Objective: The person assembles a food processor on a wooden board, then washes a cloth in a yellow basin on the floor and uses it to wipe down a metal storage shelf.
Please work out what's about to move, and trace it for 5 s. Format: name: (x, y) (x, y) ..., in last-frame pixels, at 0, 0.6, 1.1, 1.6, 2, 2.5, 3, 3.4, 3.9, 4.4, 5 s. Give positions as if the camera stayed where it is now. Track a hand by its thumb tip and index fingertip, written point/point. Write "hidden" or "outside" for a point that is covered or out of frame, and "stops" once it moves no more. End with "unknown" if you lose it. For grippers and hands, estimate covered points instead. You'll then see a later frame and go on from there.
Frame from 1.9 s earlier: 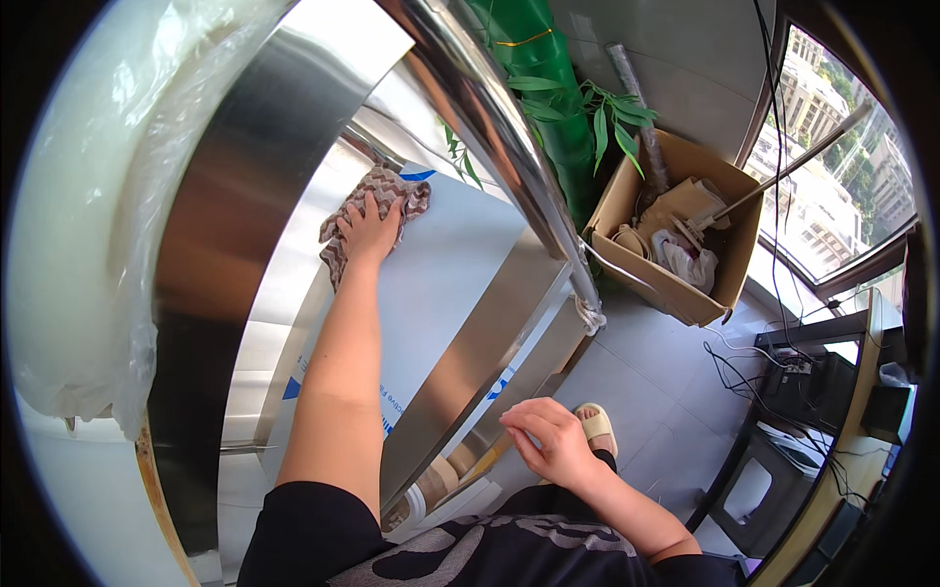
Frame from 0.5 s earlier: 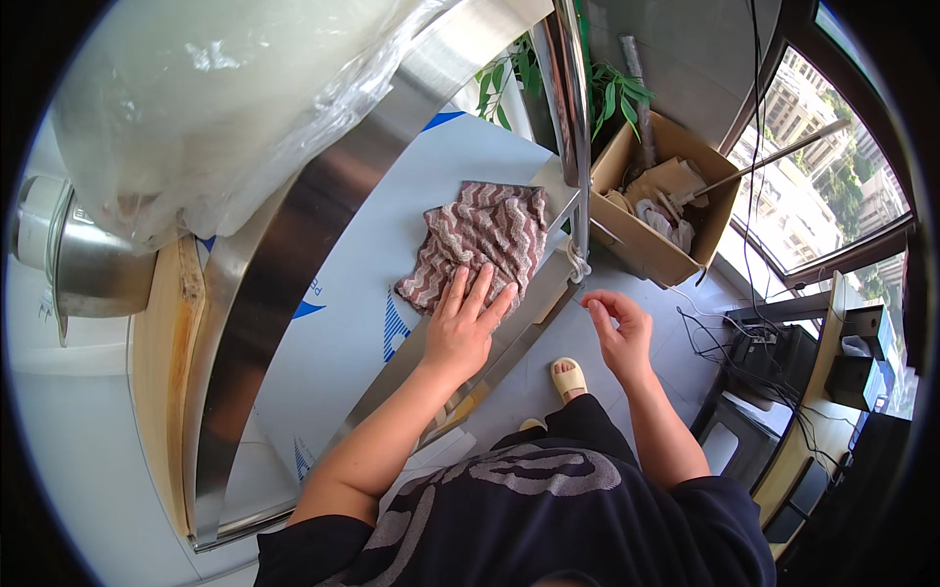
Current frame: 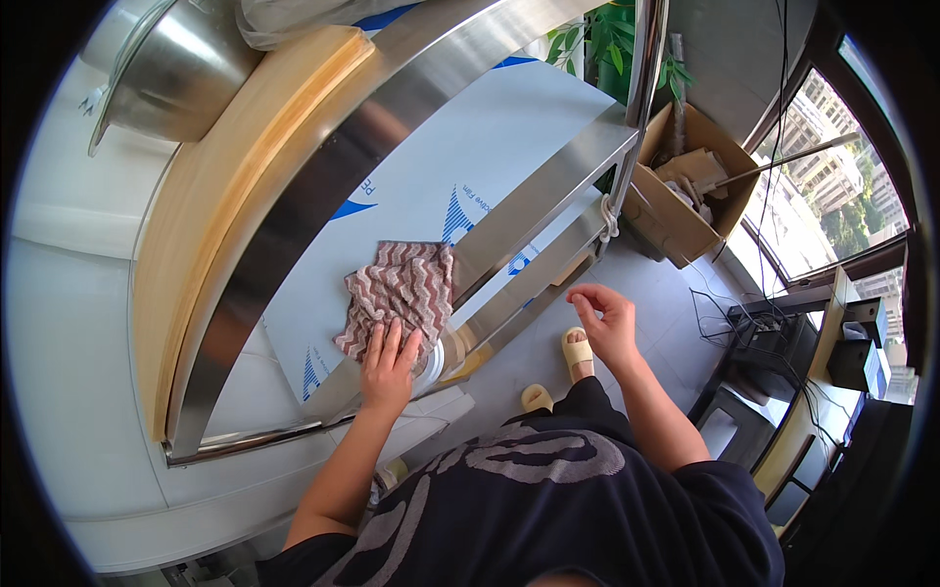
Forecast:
brown zigzag-striped cloth: (398, 298) (335, 359) (494, 301) (617, 179) (580, 224) outside (636, 108) (641, 170) (597, 139) (424, 272) (338, 365)
left hand: (406, 356)/(420, 335) (334, 409)/(333, 385) (502, 357)/(466, 301) (470, 311)/(462, 288) (468, 308)/(462, 287) (466, 282)/(460, 278) (460, 278)/(453, 277) (455, 275)/(445, 269) (426, 349)/(419, 343) (405, 428)/(399, 422) (408, 482)/(406, 478)
right hand: (577, 298)/(573, 292) (553, 344)/(548, 340) (525, 274)/(501, 266) (600, 169)/(604, 166) (579, 217)/(575, 217) (621, 16)/outside (612, 119)/(633, 94) (641, 168)/(648, 162) (577, 170)/(594, 140) (428, 321)/(416, 287) (361, 397)/(335, 384)

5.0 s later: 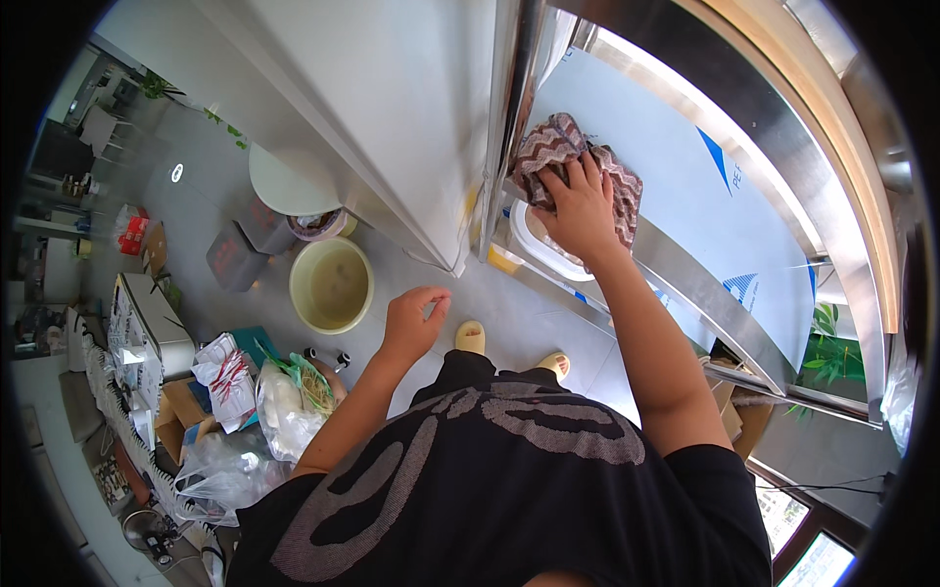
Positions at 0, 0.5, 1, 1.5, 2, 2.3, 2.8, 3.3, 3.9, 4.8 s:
brown zigzag-striped cloth: (576, 176) (694, 258) (623, 278) (543, 221) (589, 262) (571, 246) (548, 224) (618, 256) (545, 224) (592, 246)
left hand: (446, 302)/(446, 295) (461, 325)/(461, 317) (505, 267)/(531, 271) (503, 265)/(548, 264) (498, 264)/(541, 258) (493, 253)/(522, 241) (490, 254)/(523, 237) (526, 249)/(533, 250) (520, 266)/(543, 259) (512, 262)/(542, 256)
right hand: (541, 211)/(543, 172) (702, 269)/(702, 241) (610, 290)/(621, 275) (539, 258)/(522, 222) (613, 294)/(594, 274) (591, 275)/(573, 255) (559, 260)/(551, 233) (629, 275)/(628, 258) (547, 251)/(545, 230) (606, 281)/(598, 259)

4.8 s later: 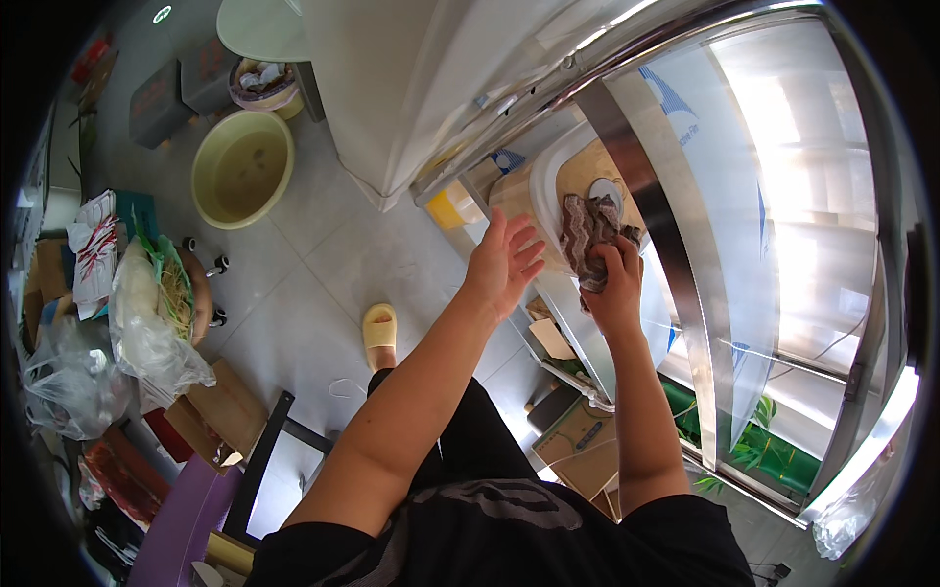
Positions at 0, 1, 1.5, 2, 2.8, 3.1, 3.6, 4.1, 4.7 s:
brown zigzag-striped cloth: (595, 236) (547, 174) (553, 172) (574, 142) (662, 156) (684, 201) (675, 275) (643, 163) (636, 117)
left hand: (495, 208)/(529, 219) (581, 264)/(538, 225) (602, 262)/(562, 236) (583, 227)/(530, 197) (599, 236)/(522, 199) (618, 233)/(605, 187) (613, 247)/(598, 217) (590, 274)/(588, 222) (585, 269)/(594, 220)
right hand: (592, 284)/(599, 254) (547, 195)/(546, 161) (544, 154)/(563, 125) (568, 168)/(580, 134) (655, 129)/(664, 130) (683, 197)/(693, 195) (707, 257)/(710, 249) (637, 177)/(643, 164) (629, 130)/(644, 108)

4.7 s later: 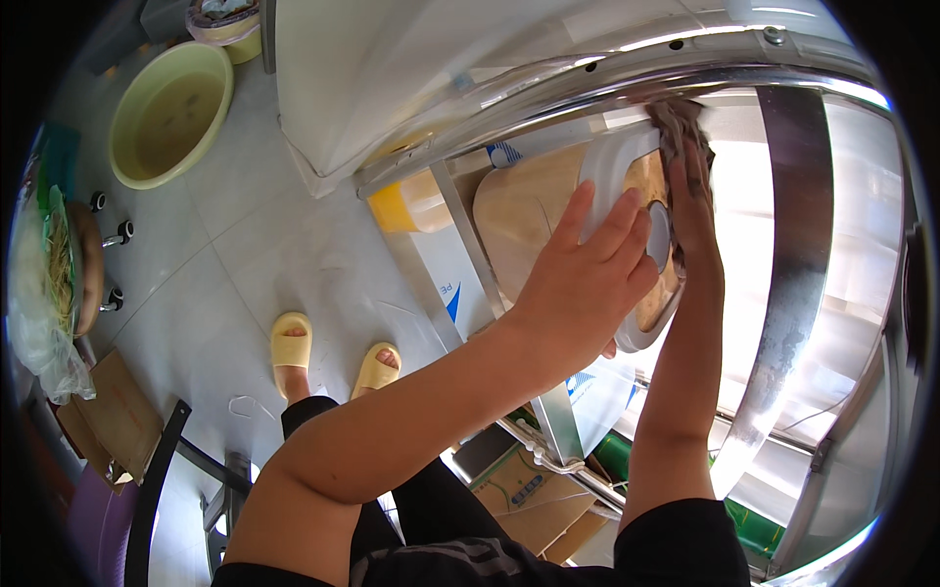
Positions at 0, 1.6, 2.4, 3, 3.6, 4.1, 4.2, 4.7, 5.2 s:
brown zigzag-striped cloth: (684, 147) (560, 339) (600, 380) (527, 331) (597, 366) (612, 334) (611, 339) (456, 378) (578, 374)
tan rice container with white-rimmed lid: (580, 227) (580, 227) (580, 227) (580, 227) (580, 227) (580, 227) (580, 227) (580, 227) (594, 245)
left hand: (606, 337)/(641, 273) (573, 402)/(580, 348) (477, 344)/(445, 295) (656, 185)/(581, 131) (634, 157)/(570, 127) (616, 171)/(567, 134) (618, 172)/(569, 136) (623, 179)/(572, 135) (619, 187)/(586, 148)
right hand: (676, 160)/(692, 139) (532, 337)/(562, 313) (612, 360)/(622, 373) (517, 365)/(514, 349) (664, 360)/(643, 342) (639, 323)/(642, 307) (631, 332)/(633, 319) (498, 371)/(492, 355) (641, 319)/(612, 313)

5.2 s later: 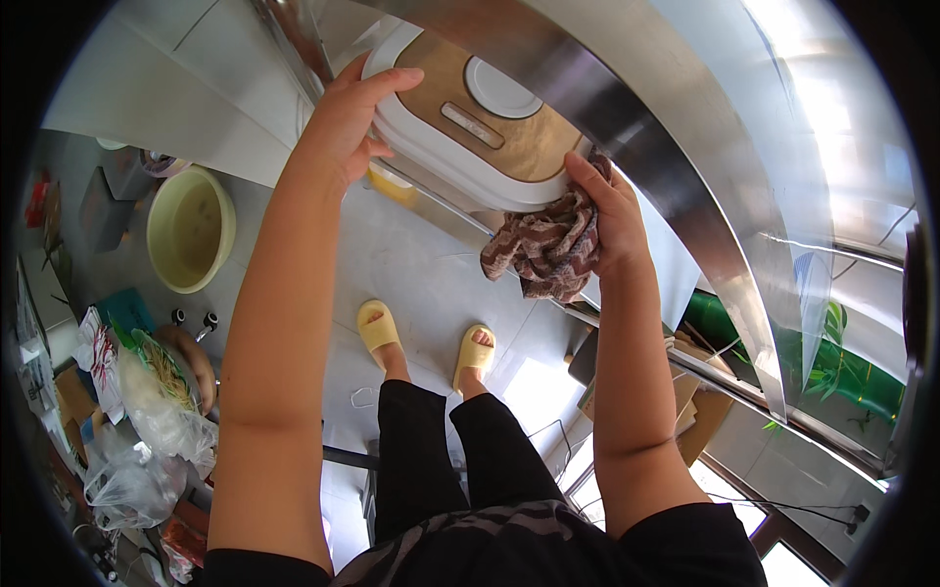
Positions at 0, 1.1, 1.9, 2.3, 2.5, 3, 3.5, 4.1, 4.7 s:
brown zigzag-striped cloth: (549, 247) (660, 374) (546, 129) (411, 111) (346, 249) (504, 154) (514, 42) (418, 114) (527, 294)
tan rice container with white-rimmed lid: (473, 123) (647, 253) (617, 219) stops
left hand: (416, 73)/(406, 59) (665, 271)/(619, 217) (362, 336)/(373, 335) (346, 347)/(357, 345) (354, 340)/(366, 339) (350, 339)/(361, 336) (350, 322)/(361, 318) (358, 326)/(366, 316) (378, 363)/(387, 350)
right hand: (584, 161)/(562, 170) (710, 338)/(679, 321) (506, 133)/(536, 118) (410, 158)/(390, 132) (379, 240)/(354, 233) (499, 178)/(512, 154) (486, 44)/(511, 29) (416, 152)/(403, 128) (544, 318)/(537, 307)

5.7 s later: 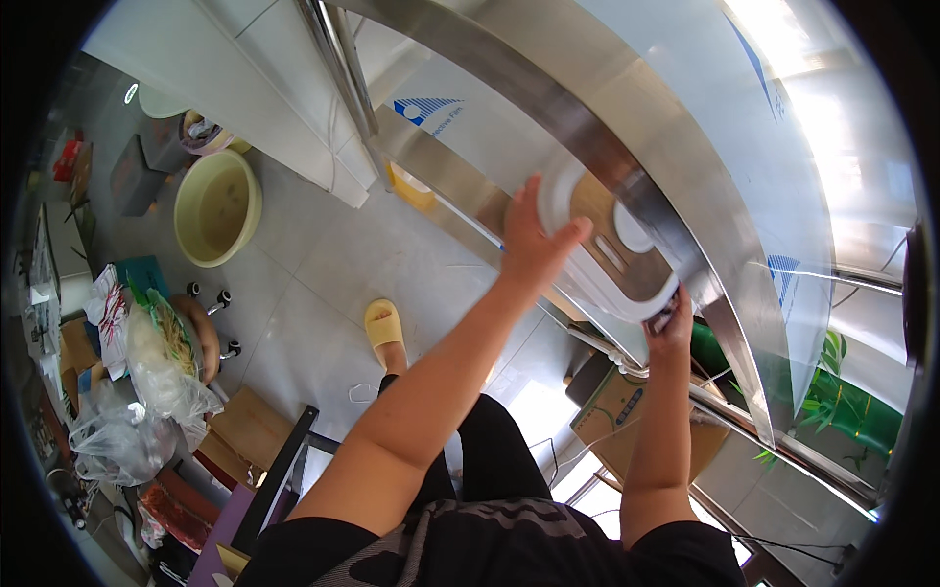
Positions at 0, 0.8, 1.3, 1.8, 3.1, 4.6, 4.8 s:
brown zigzag-striped cloth: (664, 311) (580, 190) (476, 84) (481, 104) (565, 215) (596, 386) (503, 430)
tan rice container with white-rimmed lid: (607, 242) (490, 112) (474, 116) stops
left hand: (579, 226)/(535, 180) (439, 85)/(405, 110) (459, 109)/(439, 103) (467, 115)/(434, 115) (388, 346)/(401, 346) unknown
right hand: (678, 283)/(661, 270) (596, 146)/(596, 138) (473, 131)/(486, 102) (494, 120)/(503, 97) (533, 233)/(551, 202) (606, 551)/(612, 368) (621, 503)/(587, 364)

